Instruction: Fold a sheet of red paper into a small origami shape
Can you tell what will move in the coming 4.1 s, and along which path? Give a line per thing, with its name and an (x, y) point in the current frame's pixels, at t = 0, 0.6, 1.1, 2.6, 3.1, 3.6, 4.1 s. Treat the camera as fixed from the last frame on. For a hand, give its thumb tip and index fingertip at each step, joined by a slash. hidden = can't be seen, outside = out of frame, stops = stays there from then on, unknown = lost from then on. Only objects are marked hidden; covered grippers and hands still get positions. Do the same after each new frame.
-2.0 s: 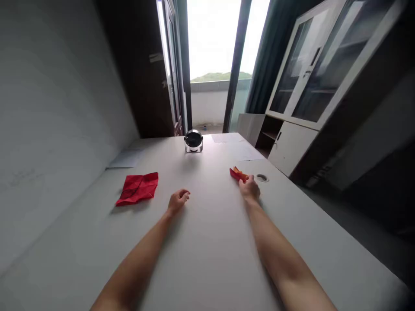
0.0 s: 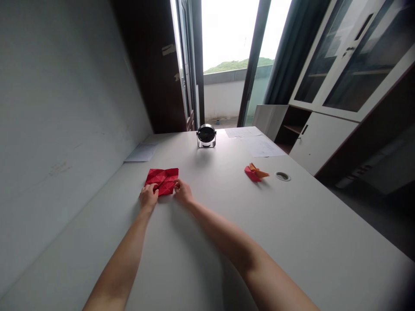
red paper sheet: (163, 181) (162, 181) (160, 178) (177, 178) (206, 173) (213, 180) (211, 184)
left hand: (157, 189)/(158, 185) (156, 189)/(158, 185) (156, 187)/(158, 184) (158, 183)/(160, 181) (155, 186)/(155, 184) (183, 185)/(187, 182) (198, 194)/(197, 181)
right hand: (176, 188)/(172, 183) (166, 196)/(165, 191) (170, 189)/(168, 185) (191, 183)/(189, 184) (217, 181)/(216, 181) (224, 191)/(221, 188) (223, 189)/(222, 192)

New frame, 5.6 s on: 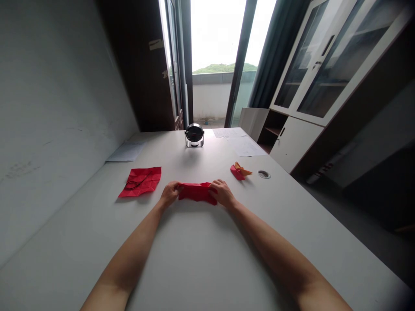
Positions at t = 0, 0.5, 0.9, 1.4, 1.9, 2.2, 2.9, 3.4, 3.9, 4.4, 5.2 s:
left hand: (182, 188)/(184, 188) (182, 182)/(183, 182) (189, 191)/(190, 182) (191, 195)/(191, 185) (194, 196)/(193, 187) (195, 197)/(196, 186) (193, 194)/(189, 184) (191, 193)/(186, 183) (189, 192)/(194, 188) (191, 194)/(184, 179) (192, 192)/(193, 182)
right hand: (210, 190)/(209, 191) (213, 184)/(212, 182) (212, 187)/(209, 187) (203, 194)/(199, 186) (203, 195)/(197, 188) (202, 197)/(197, 187) (208, 191)/(207, 182) (208, 191)/(206, 183) (210, 187)/(209, 180) (206, 195)/(206, 182) (206, 194)/(206, 183)

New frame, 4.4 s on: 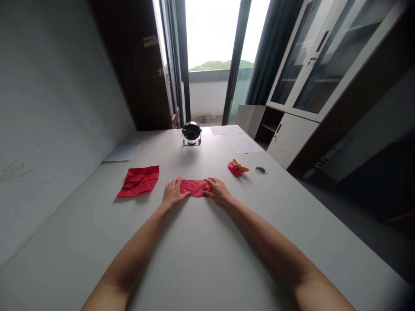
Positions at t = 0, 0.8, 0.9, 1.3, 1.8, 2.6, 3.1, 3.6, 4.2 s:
red paper sheet: (195, 187) (196, 188) (197, 187) (197, 188) (197, 189) (196, 186) (195, 190) (192, 193) (193, 197)
left hand: (189, 192)/(182, 177) (190, 190)/(191, 181) (190, 190)/(191, 186) (188, 192)/(189, 184) (188, 195)/(190, 186) (189, 186)/(191, 186) (193, 188)/(196, 186) (191, 186)/(194, 186) (195, 190)/(194, 192)
right hand: (204, 192)/(204, 180) (204, 192)/(204, 181) (204, 192)/(204, 180) (204, 193)/(203, 180) (205, 193)/(203, 180) (205, 186)/(202, 179) (204, 187)/(200, 179) (200, 193)/(196, 188) (200, 193)/(201, 197)

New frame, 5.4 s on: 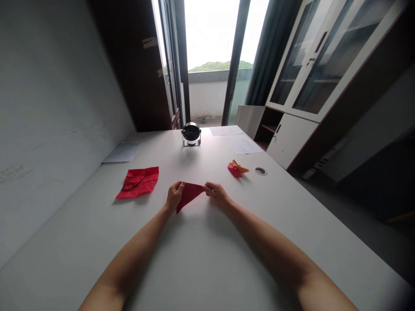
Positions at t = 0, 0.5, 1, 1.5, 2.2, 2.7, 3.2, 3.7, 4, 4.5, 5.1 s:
right hand: (204, 188)/(207, 194) (206, 185)/(206, 189) (207, 186)/(204, 185) (204, 187)/(205, 190) (204, 188)/(204, 192) (206, 185)/(207, 189) (207, 185)/(209, 188) (207, 186)/(207, 186) (206, 188)/(205, 186) (208, 186)/(206, 187) (210, 184)/(210, 184)

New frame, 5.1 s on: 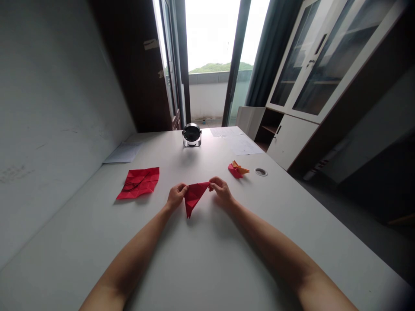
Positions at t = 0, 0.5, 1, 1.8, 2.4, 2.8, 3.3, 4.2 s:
red paper sheet: (194, 195) (198, 196) (198, 194) (203, 194) (199, 193) stops

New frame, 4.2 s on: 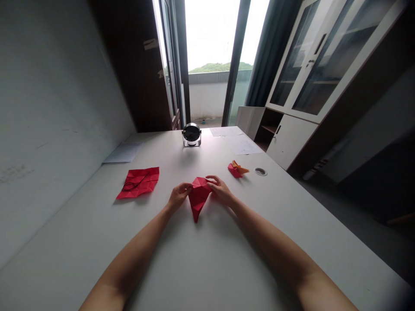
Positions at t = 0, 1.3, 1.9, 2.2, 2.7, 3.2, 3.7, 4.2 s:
left hand: (192, 189)/(194, 187) (190, 189)/(191, 187) (187, 185)/(188, 188) (188, 186)/(188, 189) (188, 185)/(189, 187) (189, 185)/(191, 188) (193, 189)/(195, 188) (199, 195)/(197, 181)
right hand: (209, 184)/(206, 178) (207, 186)/(206, 185) (210, 181)/(210, 185) (211, 181)/(211, 184) (210, 181)/(205, 183) (200, 189)/(198, 188) (200, 193)/(199, 194) unknown

